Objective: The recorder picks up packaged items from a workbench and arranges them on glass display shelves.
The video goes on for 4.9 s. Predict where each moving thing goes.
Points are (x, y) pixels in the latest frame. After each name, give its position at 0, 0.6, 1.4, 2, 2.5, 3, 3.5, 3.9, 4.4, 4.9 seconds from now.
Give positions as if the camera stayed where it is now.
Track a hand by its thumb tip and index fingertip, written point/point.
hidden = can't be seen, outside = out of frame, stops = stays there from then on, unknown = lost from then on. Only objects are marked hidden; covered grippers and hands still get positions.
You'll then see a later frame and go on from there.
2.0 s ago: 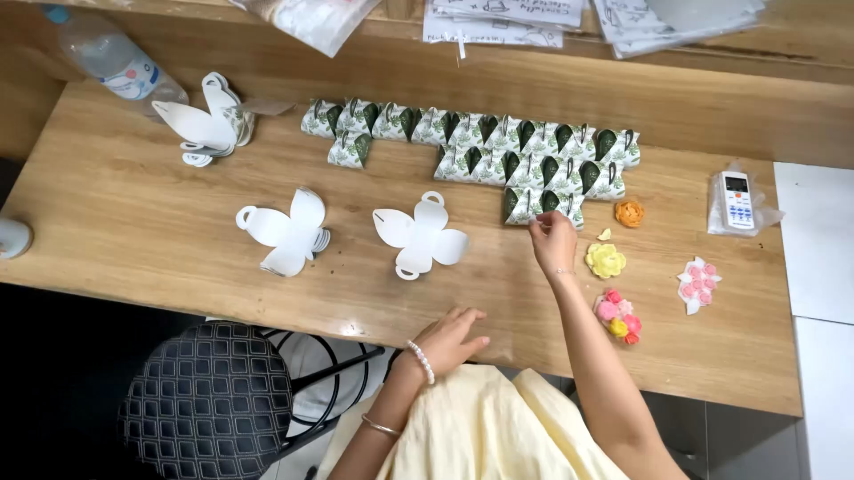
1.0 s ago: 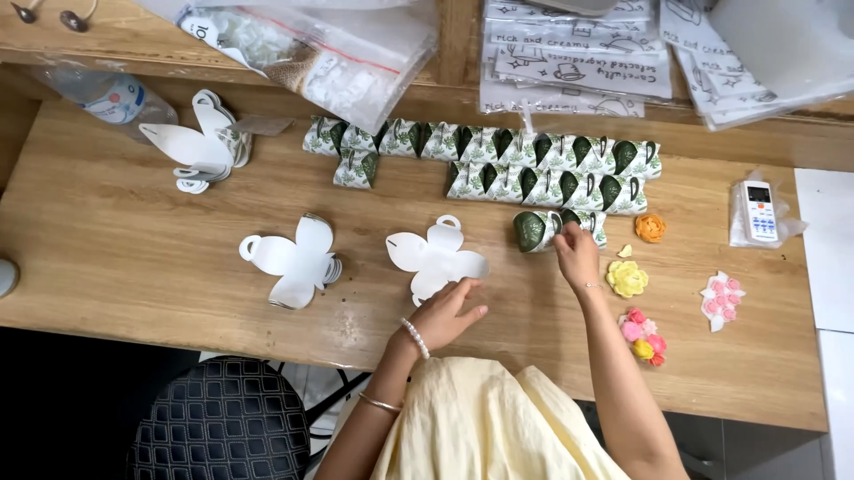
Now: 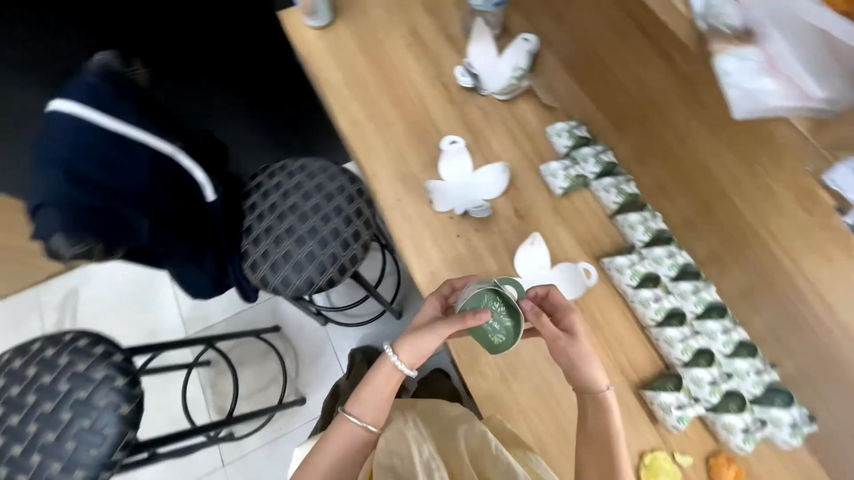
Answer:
small green and white leaf-print gift box: (491, 316) (261, 308) outside outside outside outside outside outside outside outside
left hand: (483, 315)/(482, 282) (238, 317)/(237, 291) outside outside outside outside outside outside outside outside
right hand: (529, 304)/(521, 302) (278, 294)/(272, 273) outside outside outside outside outside outside outside outside

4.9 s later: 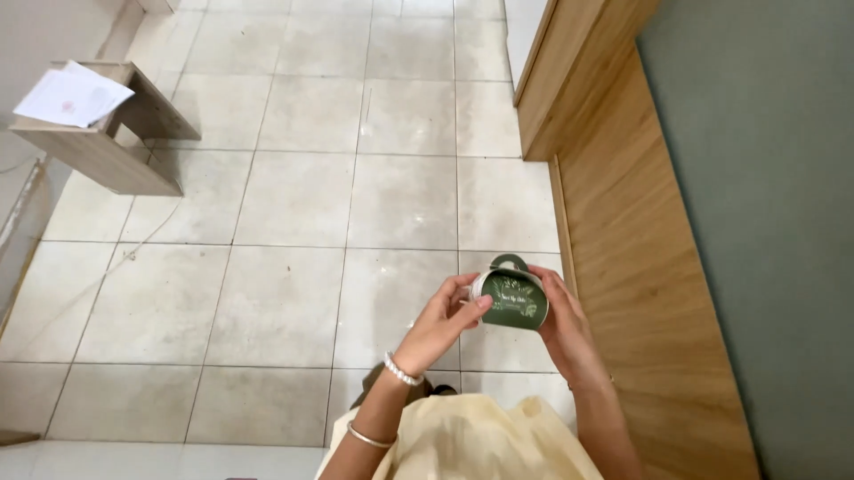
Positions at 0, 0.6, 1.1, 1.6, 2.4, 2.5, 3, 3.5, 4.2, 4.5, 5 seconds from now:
small green and white leaf-print gift box: (511, 296) outside outside outside outside outside outside outside stops
left hand: (485, 300)/(480, 277) outside outside outside outside outside outside outside outside outside outside
right hand: (554, 277)/(524, 269) outside outside outside outside outside outside outside outside outside outside

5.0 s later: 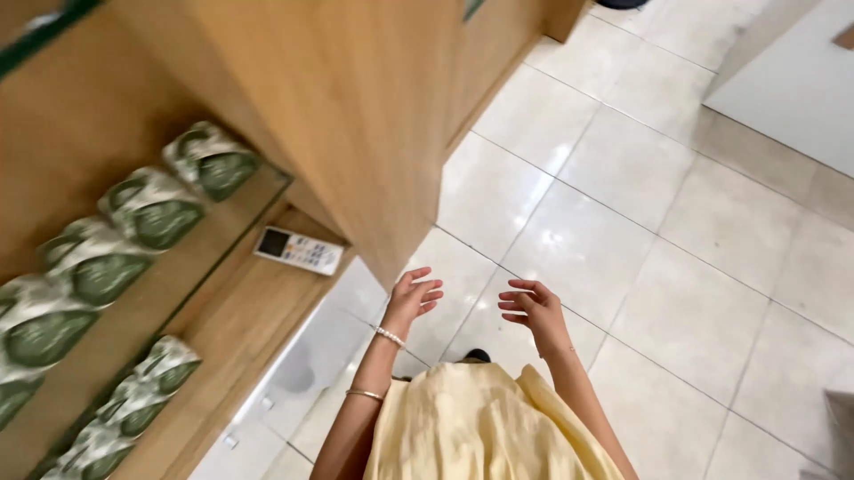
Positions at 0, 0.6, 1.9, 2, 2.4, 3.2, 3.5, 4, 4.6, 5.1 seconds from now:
left hand: (432, 282)/(430, 272) (613, 198)/(612, 198) outside outside outside outside outside outside outside outside
right hand: (519, 293)/(511, 283) (683, 217)/(674, 211) outside outside outside outside outside outside outside outside

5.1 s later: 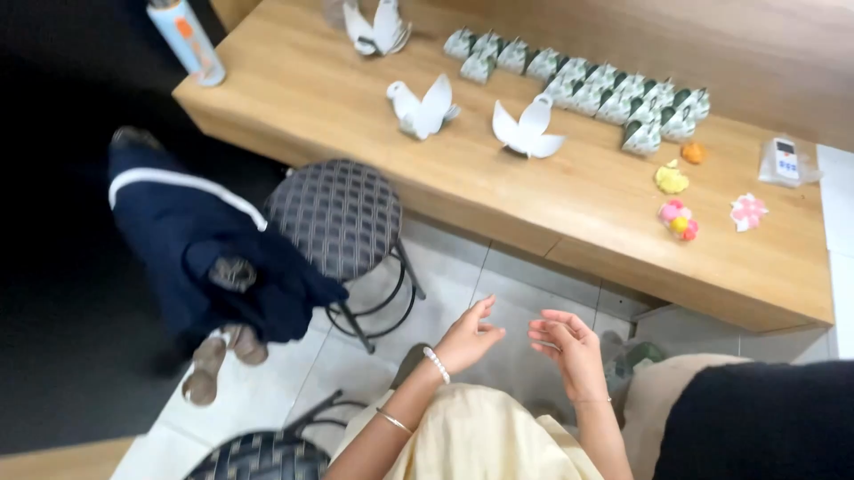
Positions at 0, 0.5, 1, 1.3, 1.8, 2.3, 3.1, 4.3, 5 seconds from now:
small green and white leaf-print gift box: (642, 136) (642, 136) (642, 136) (565, 100) (546, 75) (430, 55) (324, 200) outside outside
left hand: (502, 333)/(492, 295) (523, 227)/(518, 194) (539, 154)/(541, 150) (538, 128)/(538, 125) (521, 87)/(517, 83) (444, 71)/(392, 72) (322, 220)/(303, 245) outside outside
right hand: (553, 323)/(544, 315) (590, 228)/(583, 222) (581, 140)/(589, 141) (564, 104)/(584, 99) (558, 73)/(563, 73) (438, 36)/(438, 42) (297, 196)/(300, 204) outside outside

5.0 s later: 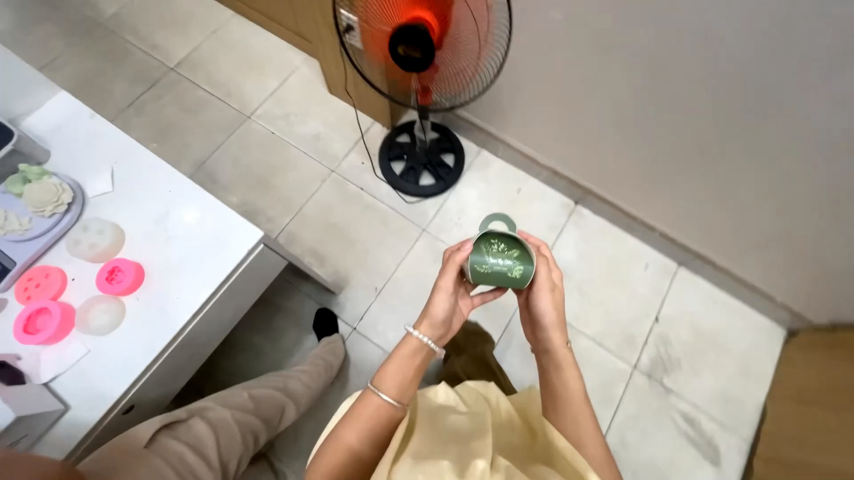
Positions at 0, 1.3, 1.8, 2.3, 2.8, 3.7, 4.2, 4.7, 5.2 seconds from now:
small green and white leaf-print gift box: (499, 259) outside outside outside outside outside outside outside outside
left hand: (462, 245)/(477, 239) outside/(300, 9) outside/(257, 7) outside outside outside outside outside outside
right hand: (539, 251)/(519, 236) outside outside outside outside outside outside outside outside

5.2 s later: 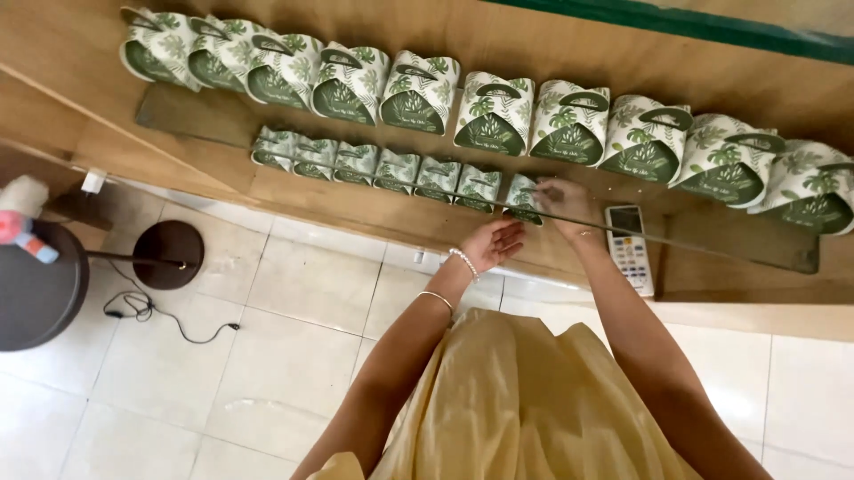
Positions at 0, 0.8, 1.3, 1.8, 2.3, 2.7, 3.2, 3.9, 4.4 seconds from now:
left hand: (505, 221)/(516, 222) (522, 225)/(531, 230) (523, 229)/(525, 221) (520, 267)/(533, 267) (667, 422)/(669, 423) outside outside outside outside
right hand: (534, 195)/(537, 188) (544, 190)/(548, 180) (562, 189)/(566, 178) (580, 272)/(581, 264) (709, 452)/(703, 440) outside outside outside outside

